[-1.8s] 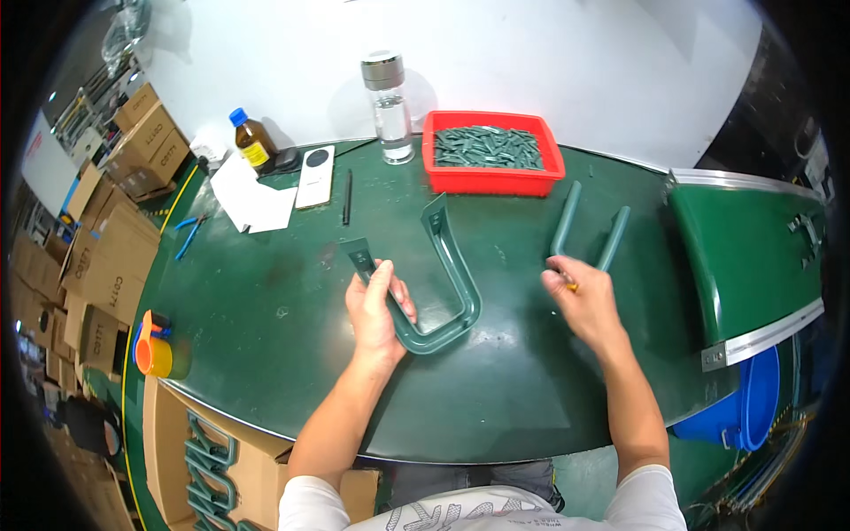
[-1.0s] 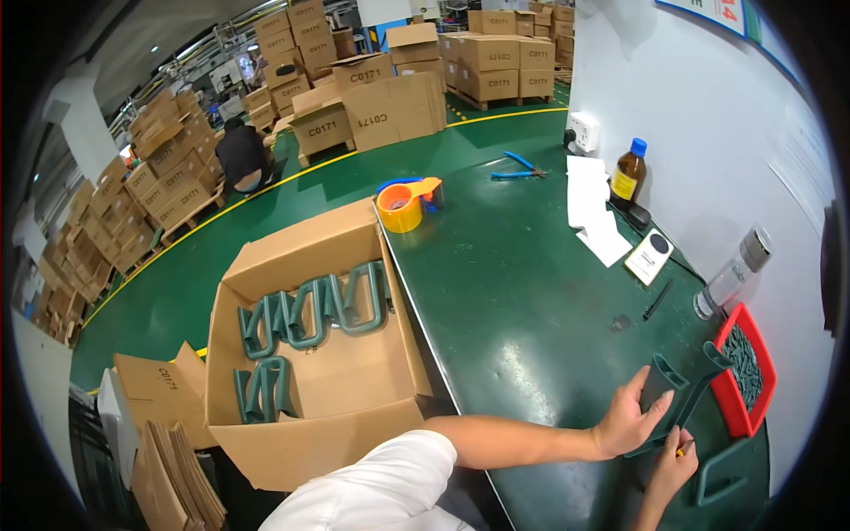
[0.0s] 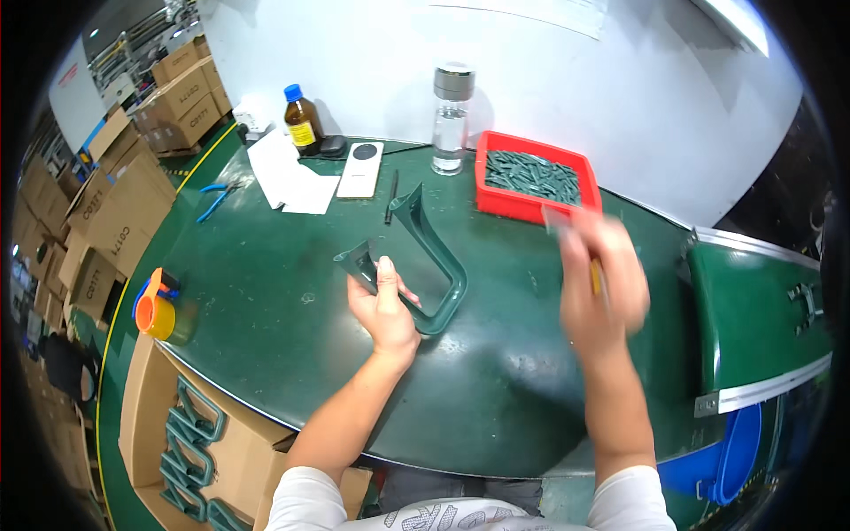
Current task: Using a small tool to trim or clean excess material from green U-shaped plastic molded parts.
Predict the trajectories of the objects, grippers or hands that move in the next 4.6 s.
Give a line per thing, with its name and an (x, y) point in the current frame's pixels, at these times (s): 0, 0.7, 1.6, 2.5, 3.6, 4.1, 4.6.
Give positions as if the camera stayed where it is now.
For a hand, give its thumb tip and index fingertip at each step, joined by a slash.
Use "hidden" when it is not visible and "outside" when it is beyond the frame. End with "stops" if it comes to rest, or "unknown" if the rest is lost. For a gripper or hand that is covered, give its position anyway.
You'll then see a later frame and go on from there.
green U-shaped plastic handle: (418, 275) (461, 303) (385, 213) (437, 235) (475, 359) (477, 359) (480, 375)
yellow-handled trimming knife: (596, 279) (549, 309) (521, 320) (541, 323) (535, 326) (536, 328) (554, 303)
left hand: (384, 256)/(382, 268) (414, 260)/(437, 268) (438, 289)/(419, 255) (469, 320)/(458, 286) (474, 312)/(470, 282) (475, 315)/(470, 283) (489, 336)/(485, 300)
right hand: (551, 246)/(571, 224) (522, 299)/(521, 284) (498, 316)/(504, 294) (508, 310)/(517, 307) (509, 317)/(516, 311) (510, 314)/(519, 314) (533, 287)/(540, 296)

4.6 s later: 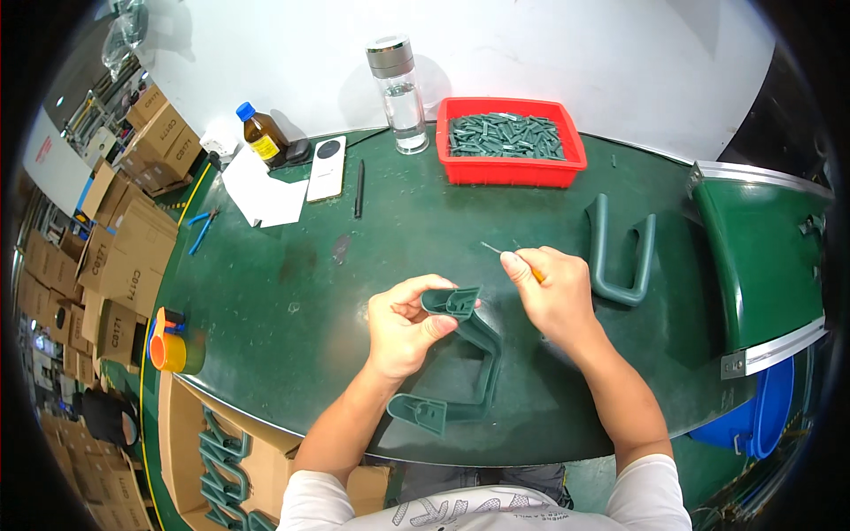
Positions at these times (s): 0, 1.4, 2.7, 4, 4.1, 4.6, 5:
green U-shaped plastic handle: (454, 365) (345, 326) (362, 336) (358, 327) (359, 309) (346, 234) (218, 442)
yellow-handled trimming knife: (534, 272) (512, 308) hidden (519, 349) (522, 342) (531, 326) (525, 316)
left hand: (456, 323)/(451, 282) (427, 302)/(418, 273) (453, 328)/(435, 289) (446, 320)/(429, 277) (449, 296)/(432, 268) (386, 263)/(352, 247) (245, 463)/(230, 461)
right hand: (505, 259)/(518, 266) (476, 300)/(489, 299) (500, 265)/(500, 289) (488, 293)/(488, 336) (471, 349)/(485, 378) (510, 259)/(506, 285) (505, 255)/(500, 280)

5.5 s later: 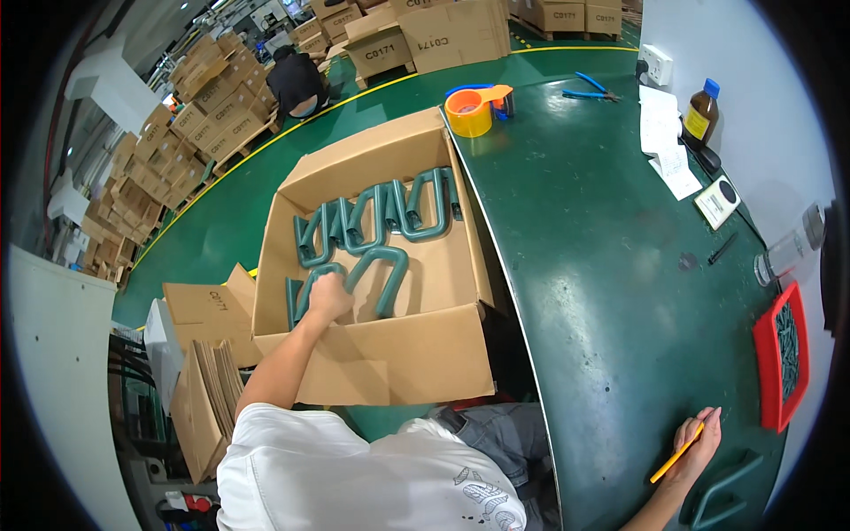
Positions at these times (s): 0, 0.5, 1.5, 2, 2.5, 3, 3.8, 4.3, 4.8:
green U-shaped plastic handle: (375, 275) (372, 283) (386, 288) (396, 291) stops
green U-shaped plastic handle: (720, 493) (720, 493) (732, 478) (728, 362) (713, 340) (719, 356) (714, 326) (709, 389) (743, 278)
yellow-handled trimming knife: (679, 450) (678, 452) (709, 492) (712, 444) (704, 410) (707, 417) (725, 455) (719, 432) (716, 440)
left hand: (346, 293)/(343, 283) (379, 275)/(392, 274) (617, 345)/(628, 351) (738, 323)/(736, 336) (715, 353)/(713, 350) (716, 377)/(715, 369) (711, 306)/(709, 304) (724, 331)/(734, 358) (717, 379)/(735, 347)
right hand: (721, 409)/(703, 417) (719, 409)/(699, 417) (709, 481)/(711, 489) (727, 418)/(728, 398) (705, 389)/(709, 384) (719, 389)/(709, 391) (724, 444)/(727, 450) (725, 407)/(710, 423) (719, 419)/(719, 408)

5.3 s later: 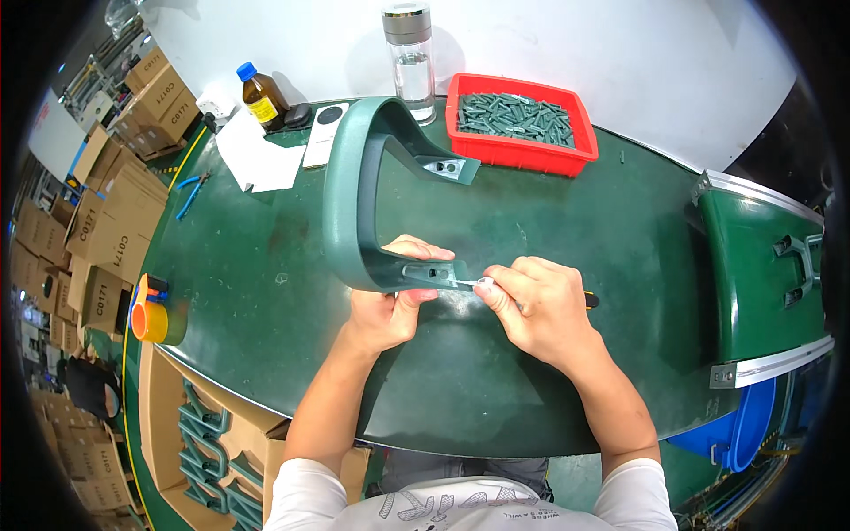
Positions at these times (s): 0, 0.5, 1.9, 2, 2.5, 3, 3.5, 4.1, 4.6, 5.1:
green U-shaped plastic handle: (379, 199) (365, 231) (441, 325) (442, 325) (445, 331) (447, 353) (392, 340) (391, 341) (392, 340) (389, 290)
yellow-handled trimming knife: (525, 292) (526, 283) (523, 291) (524, 291) (533, 279) (549, 263) (529, 337) (529, 336) (530, 335) (523, 322)
left hand: (441, 293)/(428, 251) (462, 297)/(445, 261) (452, 284)/(452, 252) (452, 284)/(451, 254) (459, 290)/(459, 262) (466, 313)/(464, 271) (420, 284)/(451, 249) (421, 286)/(449, 250) (426, 287)/(452, 251) (362, 251)/(328, 223)
right hand: (483, 285)/(494, 278) (487, 274)/(486, 269) (487, 277)/(494, 278) (488, 275)/(497, 277) (500, 259)/(511, 272) (519, 234)/(529, 254) (500, 271)/(495, 321) (496, 274)/(497, 324) (494, 275)/(498, 325) (478, 320)/(474, 331)

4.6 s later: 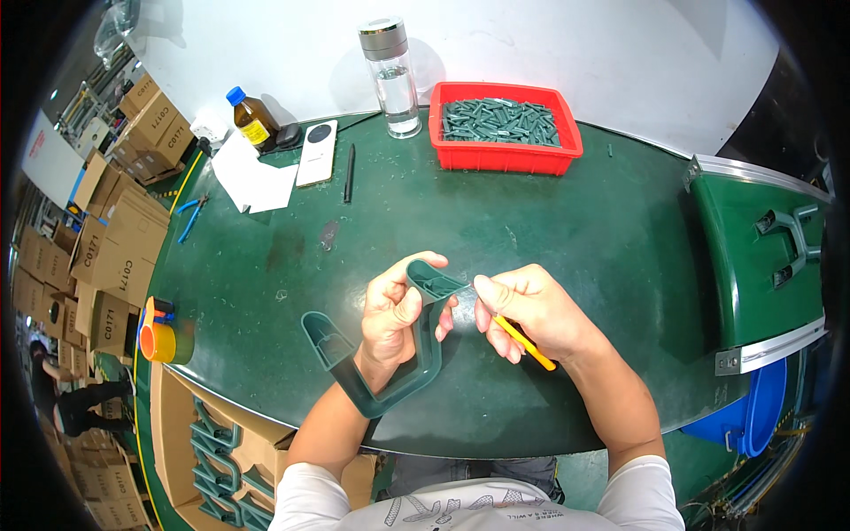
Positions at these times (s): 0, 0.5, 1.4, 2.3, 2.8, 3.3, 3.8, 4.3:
green U-shaped plastic handle: (385, 348) (379, 300) (411, 246) (438, 245) (447, 252) (448, 249) (338, 267) (344, 307)
yellow-handled trimming knife: (518, 336) (508, 323) (508, 298) (505, 301) (514, 322) (518, 324) (521, 291) (509, 300)
left hand: (413, 295)/(439, 258) (350, 264)/(318, 240) (430, 257)/(467, 273) (433, 274)/(439, 268) (441, 283)/(448, 273) (441, 280)/(442, 270) (390, 253)/(398, 237) (409, 276)/(399, 263)
right hand: (479, 279)/(487, 327) (461, 324)/(462, 335) (470, 294)/(470, 288) (482, 289)/(473, 275) (483, 293)/(474, 280) (487, 297)/(487, 293) (483, 276)/(480, 256) (472, 287)/(478, 281)

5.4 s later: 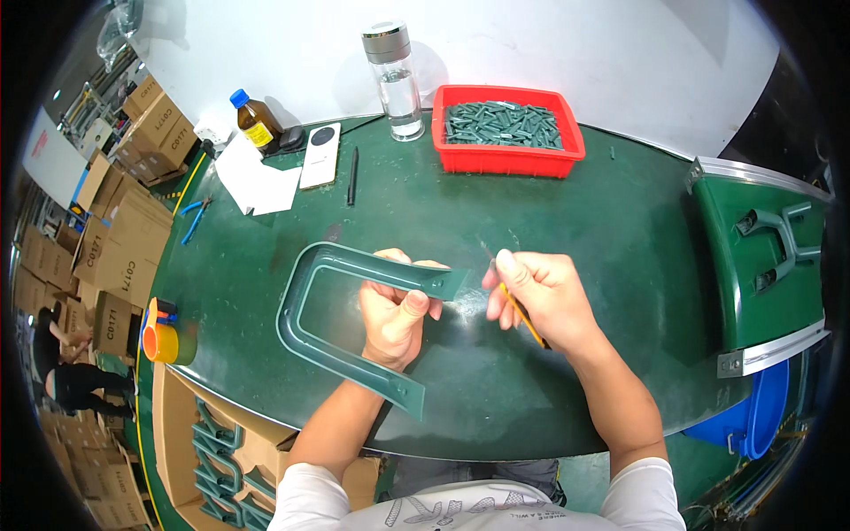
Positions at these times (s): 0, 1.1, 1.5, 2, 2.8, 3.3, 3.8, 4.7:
green U-shaped plastic handle: (355, 319) (353, 319) (356, 318) (367, 278) (264, 485) hidden hidden (239, 479)
green U-shaped plastic handle: (769, 247) (769, 247) (769, 247) (769, 247) (769, 247) (769, 247) (769, 247) (404, 274)
yellow-handled trimming knife: (521, 309) (524, 324) (525, 329) (526, 314) (531, 303) (592, 257) (755, 280) (483, 295)
left hand: (420, 294)/(407, 260) (422, 293)/(405, 257) (426, 293)/(408, 255) (398, 248)/(377, 244) (280, 506)/(274, 511) (226, 453)/(215, 454) (305, 335)/(305, 327) (365, 276)/(394, 299)

